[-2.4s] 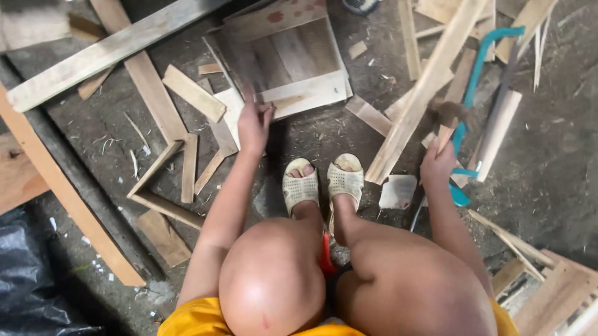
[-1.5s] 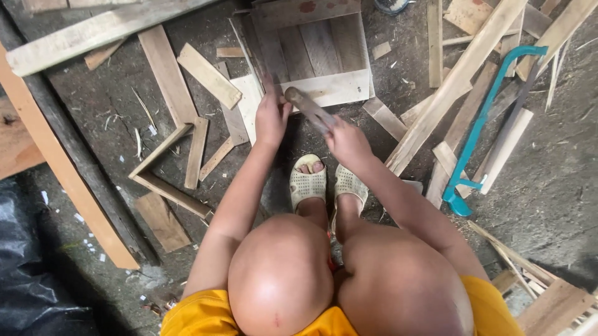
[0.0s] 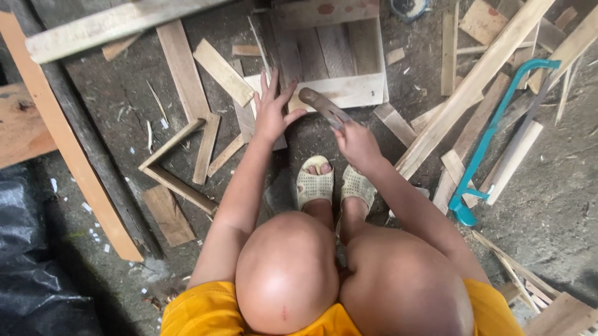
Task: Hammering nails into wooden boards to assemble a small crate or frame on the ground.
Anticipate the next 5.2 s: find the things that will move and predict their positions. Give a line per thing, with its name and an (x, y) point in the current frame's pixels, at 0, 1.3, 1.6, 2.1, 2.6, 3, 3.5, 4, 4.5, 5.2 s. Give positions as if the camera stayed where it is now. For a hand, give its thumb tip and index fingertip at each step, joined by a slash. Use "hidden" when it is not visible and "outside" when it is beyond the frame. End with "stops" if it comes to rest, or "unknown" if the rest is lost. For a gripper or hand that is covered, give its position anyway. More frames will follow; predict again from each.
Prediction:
claw hammer with wooden handle: (329, 112) (345, 98) (326, 108) (349, 105) (337, 109) (351, 102) (327, 104) (335, 103) (340, 108) (338, 99)
right hand: (335, 129)/(344, 134) (343, 122)/(344, 117) (332, 127)/(342, 121) (340, 126)/(345, 126) (335, 128)/(339, 122) (343, 127)/(344, 123) (331, 123)/(338, 121) (334, 128)/(339, 127) (334, 128)/(338, 130) (338, 122)/(343, 120)

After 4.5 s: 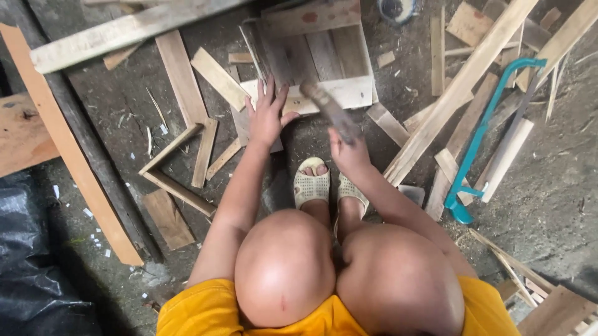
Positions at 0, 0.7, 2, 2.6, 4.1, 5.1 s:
claw hammer with wooden handle: (333, 113) (330, 104) (342, 102) (340, 108) (324, 105) (315, 117)
square wooden frame with red-stained slat: (317, 56) (317, 56) (318, 54) (315, 56) (306, 57) (304, 57)
left hand: (301, 114)/(288, 85) (301, 114)/(289, 85) (301, 113)/(289, 84) (299, 98)/(288, 83) (294, 119)/(281, 86) (293, 118)/(281, 86)
right hand: (327, 132)/(332, 134) (331, 126)/(336, 124) (337, 127)/(340, 117) (340, 128)/(347, 127) (322, 127)/(330, 133) (323, 137)/(324, 131)

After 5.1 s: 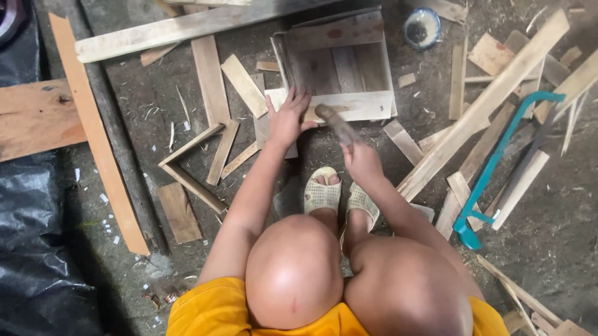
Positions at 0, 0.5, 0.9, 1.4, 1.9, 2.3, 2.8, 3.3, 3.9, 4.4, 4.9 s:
claw hammer with wooden handle: (339, 127) (351, 119) (351, 121) (338, 124) (377, 123) (367, 116) (353, 127) (345, 124) (360, 123) (386, 117) (448, 159)
right hand: (345, 147)/(346, 142) (347, 143)/(351, 139) (344, 140)/(345, 134) (340, 145)/(346, 145) (367, 144)/(369, 141) (356, 132)/(357, 130) (346, 137)/(354, 133) (345, 142)/(352, 138) (352, 142)/(354, 135) (375, 139)/(379, 128) (435, 167)/(429, 172)

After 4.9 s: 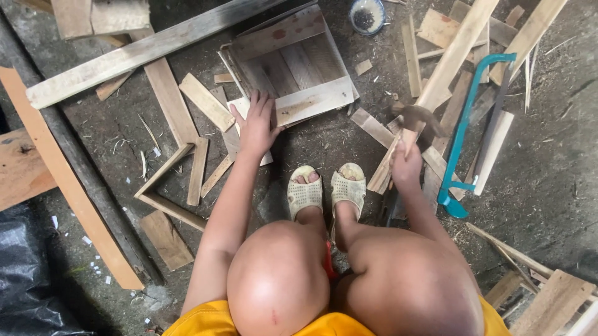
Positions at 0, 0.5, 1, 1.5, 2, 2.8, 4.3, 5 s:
claw hammer with wooden handle: (411, 133) (442, 140) (430, 156) (429, 156) (429, 156) (425, 156) (429, 159) (429, 159)
square wooden frame with red-stained slat: (291, 70) (295, 72) (286, 71) (285, 68) (286, 74) (281, 93) (319, 104) (324, 101)
left hand: (282, 131)/(271, 100) (278, 132)/(267, 94) (249, 118)/(254, 126) (251, 114)/(245, 118) (259, 109)/(266, 112) (245, 130)/(252, 127) (272, 147)/(278, 141) (274, 144)/(278, 135)
right hand: (402, 143)/(398, 149) (432, 147)/(426, 154) (426, 163)/(433, 165) (422, 166)/(433, 165) (422, 168)/(433, 165) (417, 169)/(429, 164) (378, 119)/(370, 114) (373, 123)/(373, 115)

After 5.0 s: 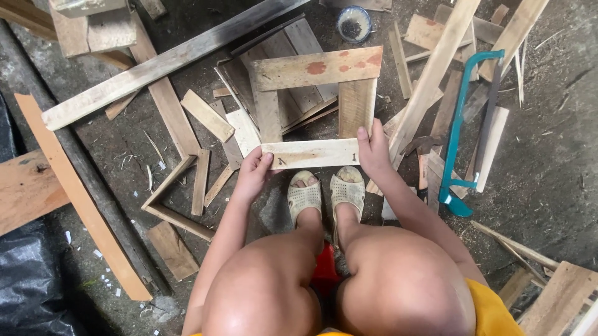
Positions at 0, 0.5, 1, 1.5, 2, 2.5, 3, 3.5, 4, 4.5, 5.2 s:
claw hammer with wooden handle: (423, 161) (423, 161) (423, 161) (423, 161) (423, 161) (423, 161) (423, 161) (423, 161) (423, 161) (428, 158) (392, 122)
square wooden frame with red-stained slat: (314, 111) (315, 115) (314, 132) (306, 120) (292, 121) (292, 106) (292, 106) (291, 95) (297, 95) (292, 92) (289, 96)
left hand: (268, 155)/(272, 147) (270, 157)/(275, 152) (274, 159)/(279, 160) (268, 155)/(272, 152) (244, 120)/(247, 119) (226, 116)/(224, 118) (285, 162)/(288, 167) (273, 146)/(273, 158) (284, 147)/(287, 160) (277, 147)/(282, 158) (282, 146)/(286, 153)
right hand: (361, 129)/(361, 121) (361, 131)/(360, 125) (353, 141)/(354, 139) (358, 131)/(357, 123) (390, 136)/(382, 134) (399, 141)/(393, 138) (390, 147)/(383, 149) (390, 149)/(384, 151) (390, 149)/(388, 150) (423, 160)/(435, 165) (386, 148)/(384, 153)

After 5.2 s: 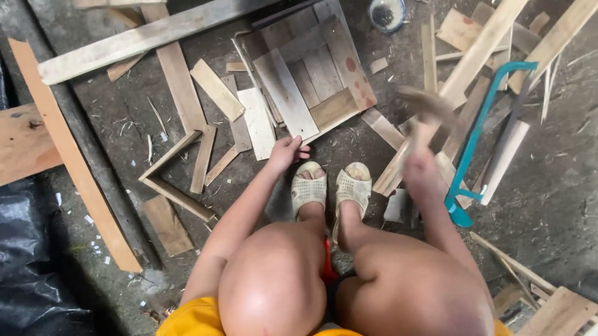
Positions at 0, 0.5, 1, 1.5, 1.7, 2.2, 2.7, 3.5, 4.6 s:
claw hammer with wooden handle: (423, 129) (302, 93) (312, 82) (301, 81) (302, 69) (303, 71) (307, 93) (303, 82) (472, 165)
square wooden frame with red-stained slat: (315, 81) (310, 81) (313, 80) (314, 78) (316, 78) (313, 76) (318, 80) (320, 81) (328, 85)
right hand: (410, 155)/(407, 160) (298, 110)/(310, 114) (312, 108)/(320, 108) (302, 109)/(311, 111) (297, 89)/(306, 91) (298, 95)/(307, 97) (310, 123)/(319, 127) (304, 106)/(312, 109) (458, 180)/(448, 186)

